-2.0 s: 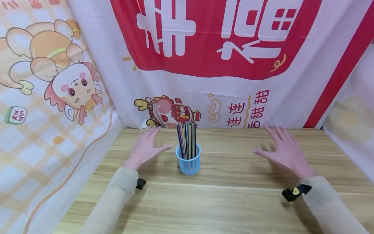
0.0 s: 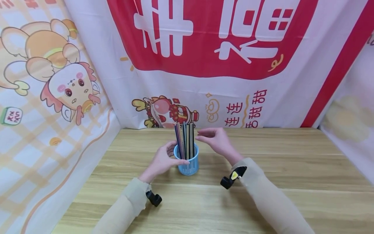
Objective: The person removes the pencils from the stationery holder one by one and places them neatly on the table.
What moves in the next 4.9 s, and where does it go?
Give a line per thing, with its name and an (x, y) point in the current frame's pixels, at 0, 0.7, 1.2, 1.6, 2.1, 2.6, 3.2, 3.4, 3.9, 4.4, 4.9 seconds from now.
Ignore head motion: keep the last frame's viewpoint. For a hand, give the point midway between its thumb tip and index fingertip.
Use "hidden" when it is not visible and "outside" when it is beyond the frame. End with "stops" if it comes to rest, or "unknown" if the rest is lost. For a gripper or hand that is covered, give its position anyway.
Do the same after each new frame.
black striped pencil: (192, 141) (192, 142) (192, 142) (193, 142) (195, 141) (198, 133) (208, 125) (213, 123) (217, 126) (215, 135) (212, 148)
right hand: (194, 135) (189, 136) (189, 136) (190, 135) (192, 130) (197, 123) (209, 114) (215, 112) (217, 115) (214, 123) (209, 135)

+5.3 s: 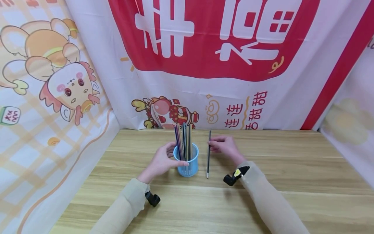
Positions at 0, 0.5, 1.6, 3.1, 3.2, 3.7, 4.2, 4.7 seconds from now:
right hand: (207, 141) (206, 144) (205, 147) (201, 133) (200, 133) (192, 135) (188, 139) (188, 139)

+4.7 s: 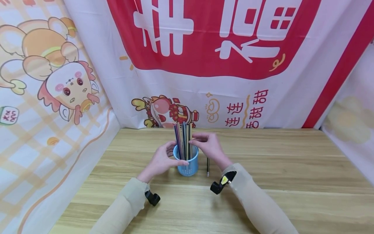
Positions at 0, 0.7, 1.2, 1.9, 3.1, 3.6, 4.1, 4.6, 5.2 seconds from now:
natural wood pencil: (191, 141) (191, 141) (191, 141) (193, 140) (195, 137) (197, 135) (203, 131) (211, 126) (217, 133)
right hand: (188, 139) (188, 138) (189, 137) (190, 135) (196, 126) (199, 123) (206, 120) (213, 118) (217, 120)

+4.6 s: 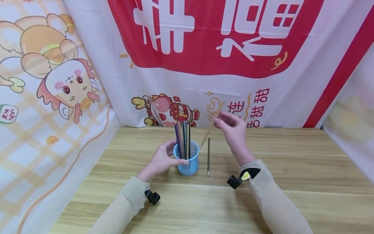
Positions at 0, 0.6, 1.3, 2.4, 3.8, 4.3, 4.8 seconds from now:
natural wood pencil: (212, 125) (216, 132) (217, 147) (215, 157) (216, 158) (216, 162) (216, 162)
right hand: (214, 117) (217, 119) (217, 133) (213, 145) (212, 146) (212, 136) (201, 130)

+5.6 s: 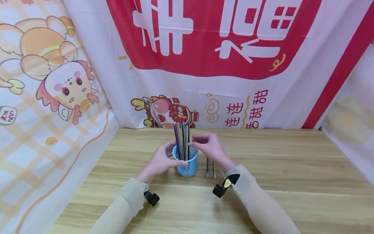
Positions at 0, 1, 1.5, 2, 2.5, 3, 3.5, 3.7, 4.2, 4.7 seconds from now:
black striped pencil: (188, 142) (188, 143) (189, 143) (192, 142) (195, 139) (202, 130) (215, 121) (219, 122) (225, 127) (225, 135)
right hand: (188, 140) (185, 141) (186, 140) (189, 137) (193, 134) (202, 125) (216, 116) (220, 115) (226, 120) (224, 126)

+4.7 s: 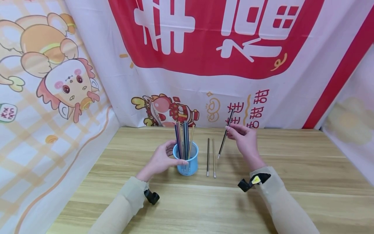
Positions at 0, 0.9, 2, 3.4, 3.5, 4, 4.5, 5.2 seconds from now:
black striped pencil: (226, 134) (224, 153) (222, 158) (223, 164) stops
right hand: (225, 126) (220, 141) (218, 147) (213, 133) (211, 132) (199, 135) (191, 138) (189, 139)

